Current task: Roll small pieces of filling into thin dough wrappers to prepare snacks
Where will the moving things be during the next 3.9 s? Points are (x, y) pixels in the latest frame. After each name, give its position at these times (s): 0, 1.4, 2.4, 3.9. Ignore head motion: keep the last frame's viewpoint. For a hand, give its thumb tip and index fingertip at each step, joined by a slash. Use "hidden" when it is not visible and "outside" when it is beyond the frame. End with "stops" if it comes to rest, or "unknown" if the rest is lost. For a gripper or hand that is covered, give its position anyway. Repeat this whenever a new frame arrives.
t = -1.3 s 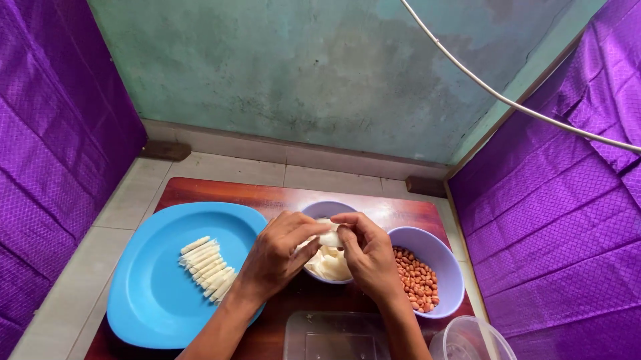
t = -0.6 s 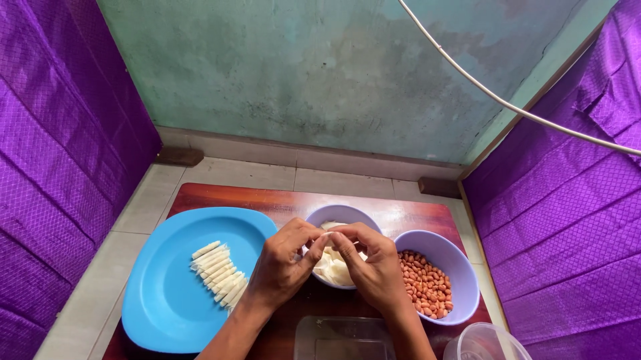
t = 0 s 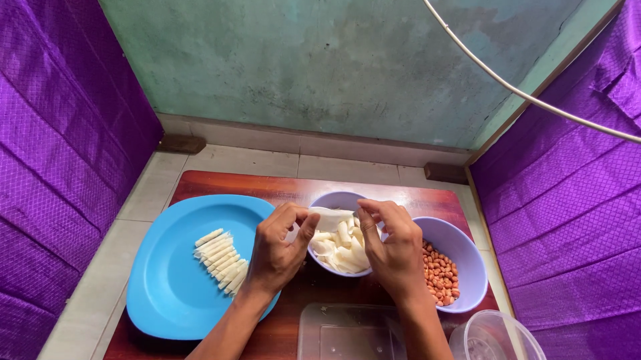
left hand: (316, 219)/(313, 225) (323, 226)/(323, 200) (321, 234)/(328, 221) (321, 225)/(323, 229)
right hand: (360, 213)/(359, 205) (351, 228)/(344, 214) (340, 239)/(339, 228) (338, 245)/(338, 244)

